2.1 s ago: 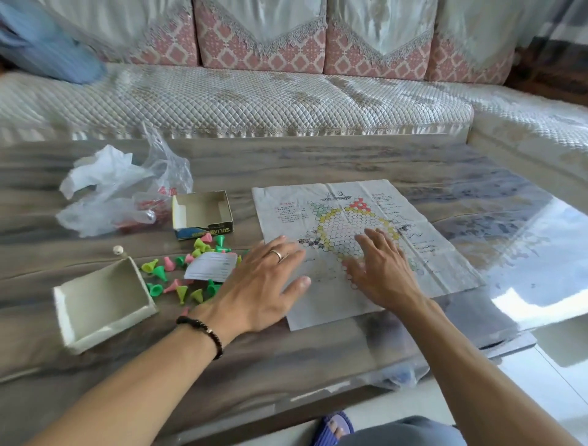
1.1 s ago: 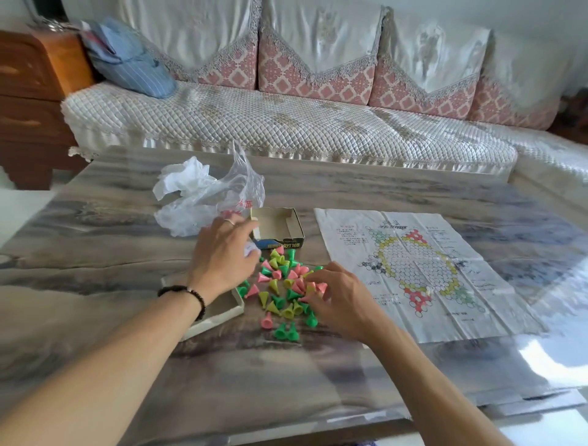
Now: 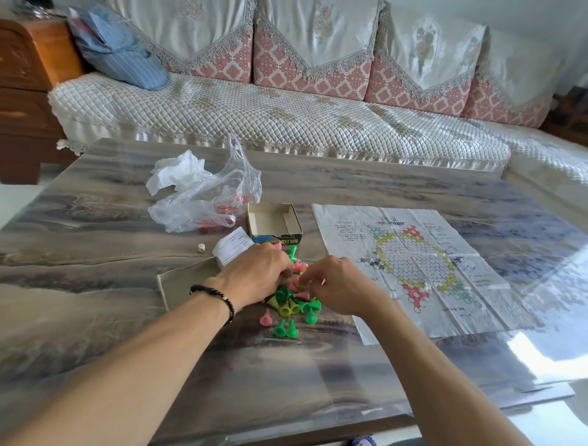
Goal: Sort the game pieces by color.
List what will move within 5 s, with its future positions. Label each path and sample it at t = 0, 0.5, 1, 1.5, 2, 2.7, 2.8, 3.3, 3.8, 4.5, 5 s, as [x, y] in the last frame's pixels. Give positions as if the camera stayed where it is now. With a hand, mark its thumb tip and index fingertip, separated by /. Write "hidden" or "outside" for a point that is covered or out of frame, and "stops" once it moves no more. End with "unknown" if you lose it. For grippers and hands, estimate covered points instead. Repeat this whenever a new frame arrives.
bunch of yellow cone game pieces: [286, 306] [286, 306] [222, 339] [122, 341] [117, 334] [115, 335] [115, 335] [115, 335] [115, 335] [179, 310] [134, 336]
left hand: [285, 271]/[289, 276] [275, 269]/[274, 269] [168, 325]/[167, 324] [98, 335]/[100, 332] [110, 346]/[114, 312] [255, 296]/[282, 276] [270, 301]/[293, 280] [269, 292]/[277, 283] [268, 293]/[273, 290] [174, 316]/[177, 306] [110, 349]/[113, 342]
right hand: [313, 282]/[295, 284] [309, 281]/[301, 287] [218, 328]/[202, 326] [134, 329]/[115, 328] [129, 343]/[119, 305] [297, 313]/[286, 301] [292, 310]/[284, 301] [284, 308]/[277, 300] [286, 310]/[274, 304] [198, 313]/[192, 307] [152, 341]/[147, 334]

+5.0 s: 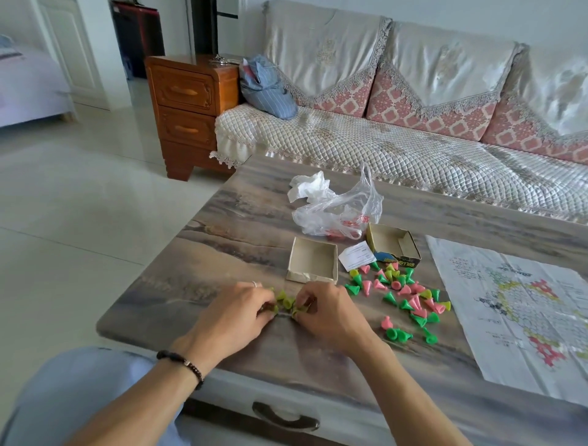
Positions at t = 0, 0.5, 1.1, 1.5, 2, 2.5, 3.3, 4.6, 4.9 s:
bunch of yellow cone game pieces: [285, 303] [284, 304] [265, 292] [265, 292] [265, 292] [265, 292] [331, 292] [291, 303] [291, 303]
left hand: [276, 306]/[276, 302] [278, 308]/[281, 291] [356, 269]/[361, 266] [354, 269]/[368, 268] [392, 264]/[399, 265] [384, 268]/[397, 275] [324, 288]/[326, 290] [318, 317]/[315, 293] [393, 305]/[388, 286]
right hand: [301, 310]/[297, 304] [296, 311]/[293, 287] [403, 290]/[397, 284] [404, 268]/[388, 255] [409, 276]/[399, 267] [418, 279]/[413, 278] [348, 306]/[347, 304] [340, 309]/[339, 289] [429, 304]/[430, 297]

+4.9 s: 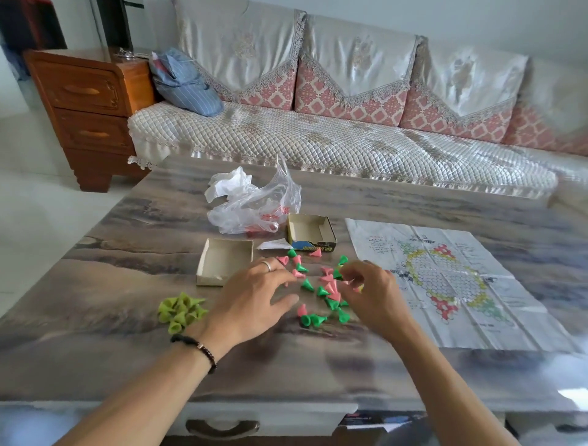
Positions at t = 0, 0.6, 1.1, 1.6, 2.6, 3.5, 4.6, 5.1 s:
bunch of green cone game pieces: [324, 309] [324, 309] [324, 309] [324, 309] [324, 309] [324, 309] [348, 333] [347, 334]
left hand: [299, 293]/[296, 275] [345, 271]/[348, 260] [339, 262]/[344, 260] [309, 275]/[317, 274] [188, 330]/[194, 318] [314, 339]/[319, 310] [349, 337]/[358, 320] [327, 288]/[331, 278]
right hand: [338, 284]/[338, 278] [361, 287]/[355, 278] [362, 284]/[353, 278] [357, 269]/[345, 265] [217, 322]/[202, 309] [337, 312]/[343, 290] [361, 341]/[352, 321] [382, 292]/[374, 271]

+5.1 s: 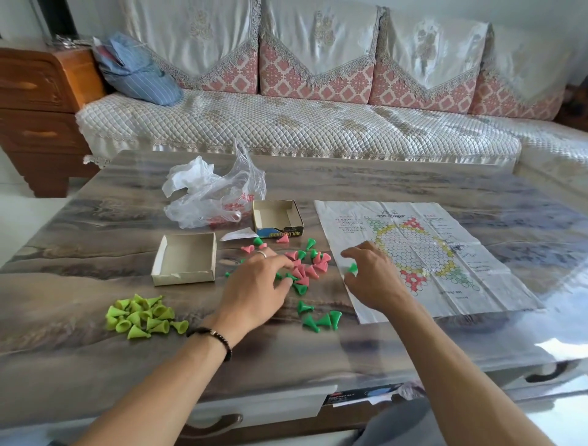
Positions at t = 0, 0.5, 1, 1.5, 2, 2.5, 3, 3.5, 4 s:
left hand: [293, 274]/[296, 264] [293, 274]/[297, 265] [277, 269]/[284, 260] [274, 304]/[280, 291] [298, 313]/[310, 298] [318, 320]/[323, 291] [264, 286]/[271, 265] [246, 264]/[252, 265] [243, 266]/[251, 268]
right hand: [351, 272]/[342, 251] [345, 276]/[335, 268] [307, 284]/[294, 278] [294, 286]/[285, 278] [340, 297]/[321, 306] [344, 299]/[326, 298] [315, 267]/[305, 265] [279, 253]/[255, 254] [270, 235]/[264, 235]

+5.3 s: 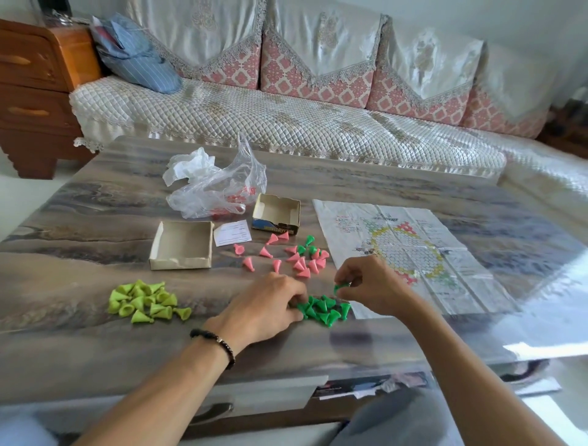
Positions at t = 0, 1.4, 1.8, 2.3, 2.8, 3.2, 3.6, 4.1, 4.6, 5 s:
left hand: [306, 307]/[310, 293] [309, 242]/[308, 240] [302, 235]/[303, 239] [284, 239]/[285, 245] [283, 276]/[282, 282] [297, 281]/[297, 288] [304, 328]/[297, 279] [313, 318]/[310, 275] [271, 277]/[239, 242] [267, 261]/[267, 242]
right hand: [341, 295]/[338, 286] [309, 246]/[309, 233] [313, 236]/[308, 236] [305, 245]/[304, 239] [313, 236]/[309, 235] [335, 275]/[332, 276] [335, 280]/[331, 289] [340, 281]/[336, 291] [329, 253]/[329, 243] [308, 253]/[302, 249]

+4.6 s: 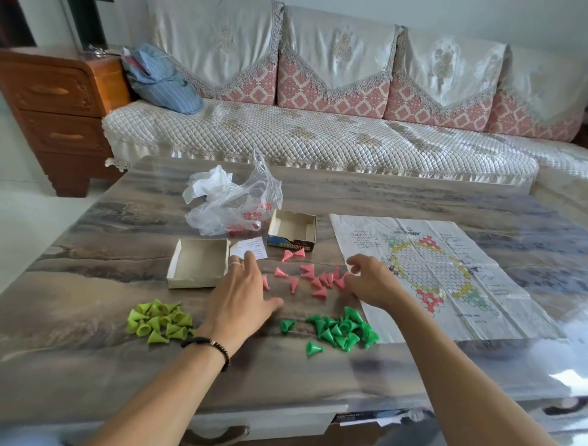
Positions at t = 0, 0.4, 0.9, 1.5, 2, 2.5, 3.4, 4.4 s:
bunch of pink cone game pieces: [314, 278] [303, 275] [304, 270] stops
left hand: [286, 297]/[254, 260] [282, 279]/[282, 260] [298, 286]/[295, 244] [304, 284]/[298, 245] [334, 335]/[324, 282] [326, 351]/[326, 291] [202, 334]/[200, 296] [152, 325]/[152, 312]
right hand: [346, 272]/[346, 260] [325, 272]/[318, 267] [310, 283]/[317, 264] [309, 277]/[311, 260] [357, 299]/[360, 285] [363, 346]/[357, 310] [251, 311]/[253, 287] [159, 324]/[161, 306]

